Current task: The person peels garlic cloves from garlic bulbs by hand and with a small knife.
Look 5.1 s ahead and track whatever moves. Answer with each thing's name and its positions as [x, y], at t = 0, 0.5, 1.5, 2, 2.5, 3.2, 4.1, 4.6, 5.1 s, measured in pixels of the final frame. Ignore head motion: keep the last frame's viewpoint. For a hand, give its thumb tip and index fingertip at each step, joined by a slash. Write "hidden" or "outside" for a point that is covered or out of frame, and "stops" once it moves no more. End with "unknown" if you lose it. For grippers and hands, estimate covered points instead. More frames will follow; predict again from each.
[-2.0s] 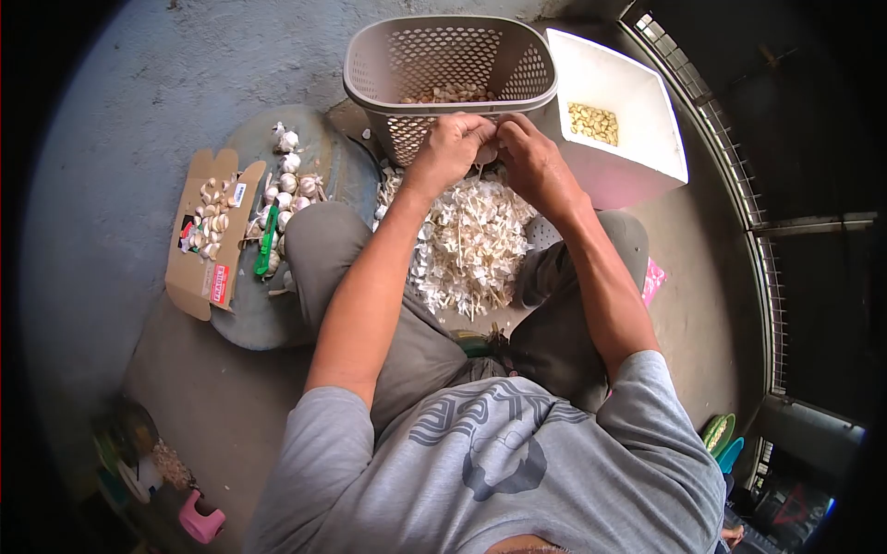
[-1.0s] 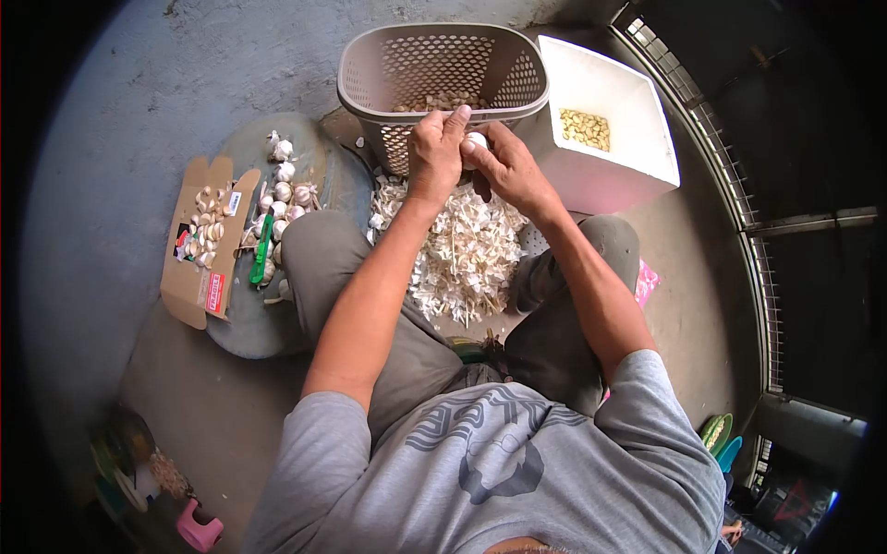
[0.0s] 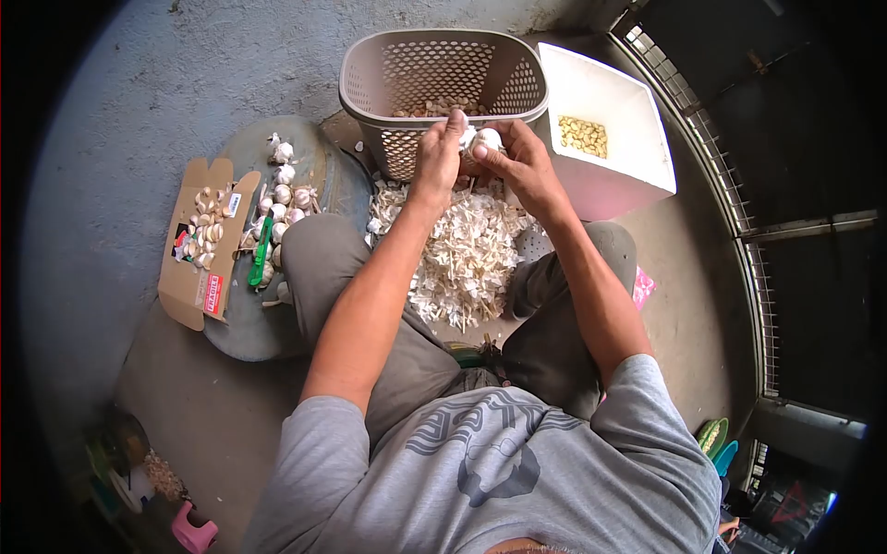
white garlic bulb: [485, 141] [473, 129] [481, 131] [468, 132] [477, 121] [467, 120] [463, 133] [452, 135] [420, 124]
left hand: [457, 110]/[470, 129] [469, 106]/[468, 118] [476, 116]/[483, 118] [454, 115]/[455, 130] [482, 131]/[472, 99] [437, 97]/[451, 103] [459, 97]/[471, 125] [449, 106]/[455, 122] [412, 96]/[422, 108]
right hand: [476, 151]/[481, 133] [484, 116]/[472, 123] [493, 114]/[482, 125] [486, 115]/[465, 124] [495, 110]/[488, 116] [484, 111]/[473, 111] [478, 131]/[482, 130] [467, 134]/[472, 139] [433, 223]/[443, 224]

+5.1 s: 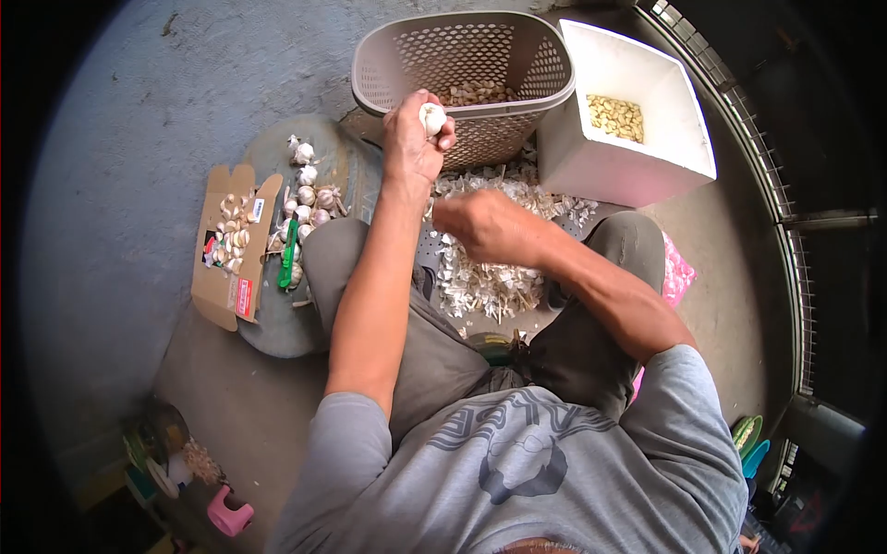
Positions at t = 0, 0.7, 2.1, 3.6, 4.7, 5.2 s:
white garlic bulb: [432, 119] hidden [435, 119] [478, 143] hidden hidden
garlic clove: hidden hidden [447, 138] [492, 104] [482, 116] [473, 118]
left hand: [420, 91]/[433, 102] [451, 94]/[467, 110] [406, 84]/[435, 97] [479, 112]/[487, 123] [463, 113]/[468, 125] [462, 112]/[467, 125]
right hand: [450, 228]/[461, 227] [469, 102]/[460, 130] [451, 138]/[443, 111] [504, 106]/[491, 81] [490, 110]/[480, 100] [476, 113]/[466, 119]

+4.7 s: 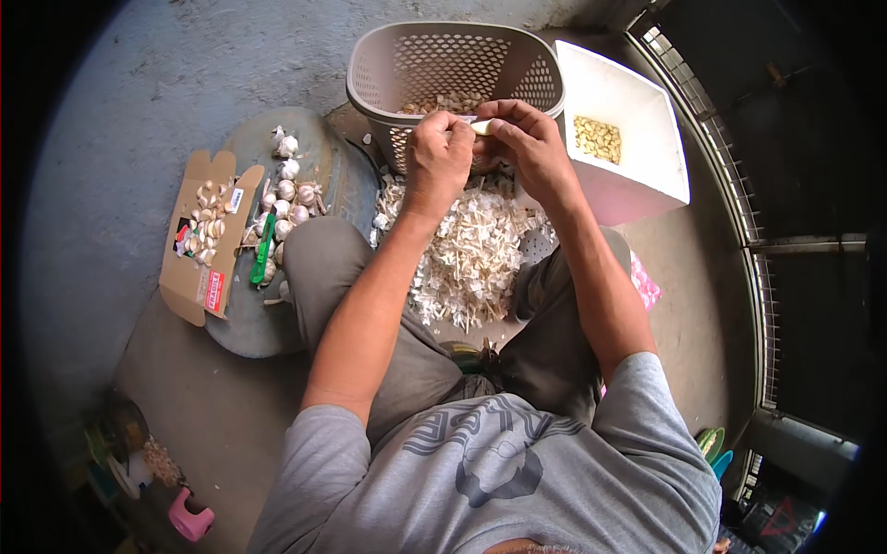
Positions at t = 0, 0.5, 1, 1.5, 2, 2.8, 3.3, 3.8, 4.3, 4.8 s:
white garlic bulb: hidden hidden [481, 168] [462, 149] [468, 139] [458, 167] [455, 168] [450, 143] [469, 159] [474, 160]
garlic clove: [482, 127] [473, 128] [610, 103] hidden hidden hidden hidden hidden hidden hidden
left hand: [466, 122]/[467, 134] [464, 121]/[466, 135] [491, 144]/[491, 156] [468, 113]/[463, 143] [463, 107]/[466, 121] [466, 133]/[475, 138] [455, 121]/[463, 137] [443, 107]/[457, 120] [477, 121]/[482, 132] [481, 125]/[485, 137]
right hand: [491, 122]/[481, 112] [476, 124]/[464, 128] [614, 105]/[586, 100] [488, 157]/[474, 140] [467, 137]/[471, 130] [467, 157]/[480, 154] [454, 148]/[465, 145] [486, 123]/[475, 129] [497, 118]/[491, 129] [496, 120]/[486, 119]

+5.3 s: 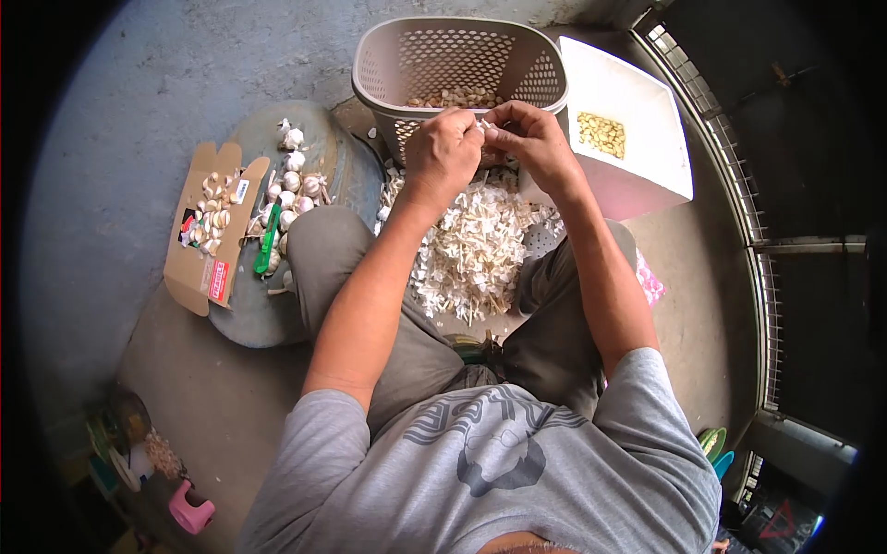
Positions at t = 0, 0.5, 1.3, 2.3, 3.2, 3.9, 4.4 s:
left hand: [480, 124]/[469, 132] [482, 130]/[473, 131] [494, 131]/[483, 135] [474, 125]/[471, 133] [486, 133]/[475, 128] [478, 127]/[480, 134] [462, 133]/[459, 129]
right hand: [486, 128]/[484, 123] [494, 115]/[484, 120] [501, 106]/[497, 115] [490, 113]/[489, 114] [491, 117]/[482, 118] [490, 121]/[473, 120] [502, 116]/[493, 109]

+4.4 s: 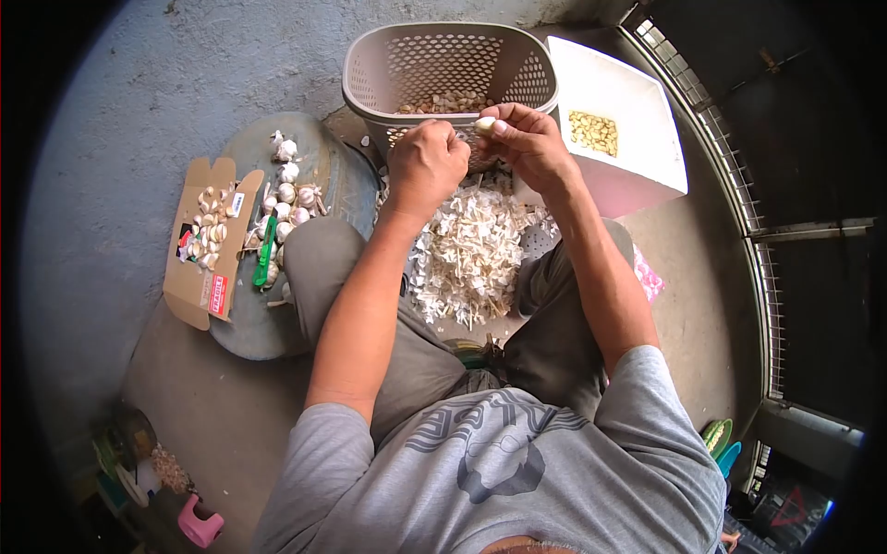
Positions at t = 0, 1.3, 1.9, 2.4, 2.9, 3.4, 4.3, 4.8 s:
left hand: [453, 139]/[450, 134] [473, 140]/[470, 140] [469, 131]/[462, 137] [465, 127]/[467, 128] [460, 124]/[459, 130] [480, 137]/[470, 126] [429, 96]/[455, 113] [447, 101]/[462, 120]
right hand: [492, 119]/[483, 113] [483, 129]/[477, 121] [481, 125]/[472, 120] [471, 132]/[466, 128] [474, 132]/[471, 129] [498, 115]/[483, 114] [517, 101]/[504, 99] [461, 134]/[467, 128]

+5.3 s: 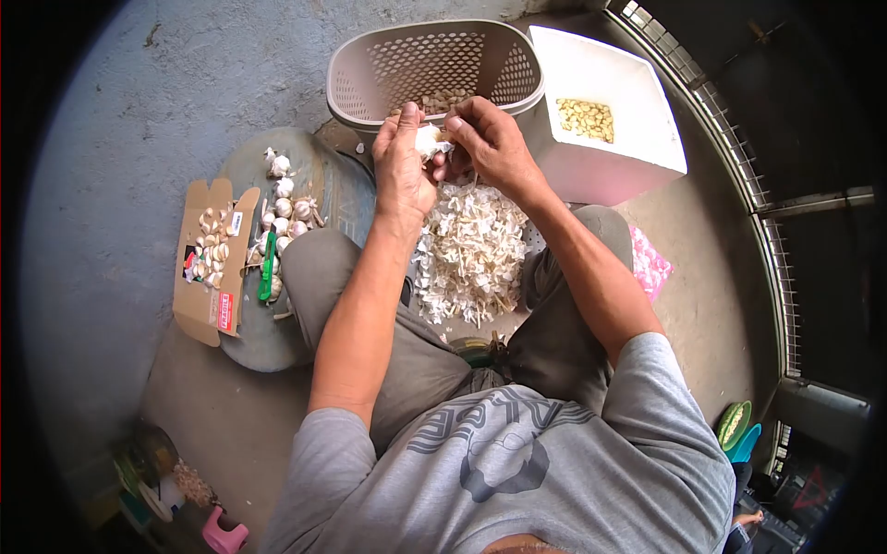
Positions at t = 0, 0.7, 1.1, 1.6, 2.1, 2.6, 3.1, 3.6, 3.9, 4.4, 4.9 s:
white garlic bulb: [431, 141] [436, 147] [435, 147] [435, 147] [439, 151] [438, 155] [437, 159] [433, 153] [434, 152] [431, 149] [427, 146]
garlic clove: hidden [447, 126] [452, 131] [451, 132] [456, 128] [466, 122] [450, 133] stops
left hand: [407, 104]/[425, 116] [449, 132]/[443, 132] [444, 132]/[445, 136] [443, 125]/[444, 134] [451, 134]/[450, 143] [449, 139]/[445, 135] [442, 131]/[442, 135] [440, 131]/[443, 138] [440, 130]/[440, 137] [446, 125]/[442, 123] [443, 126]/[440, 128]

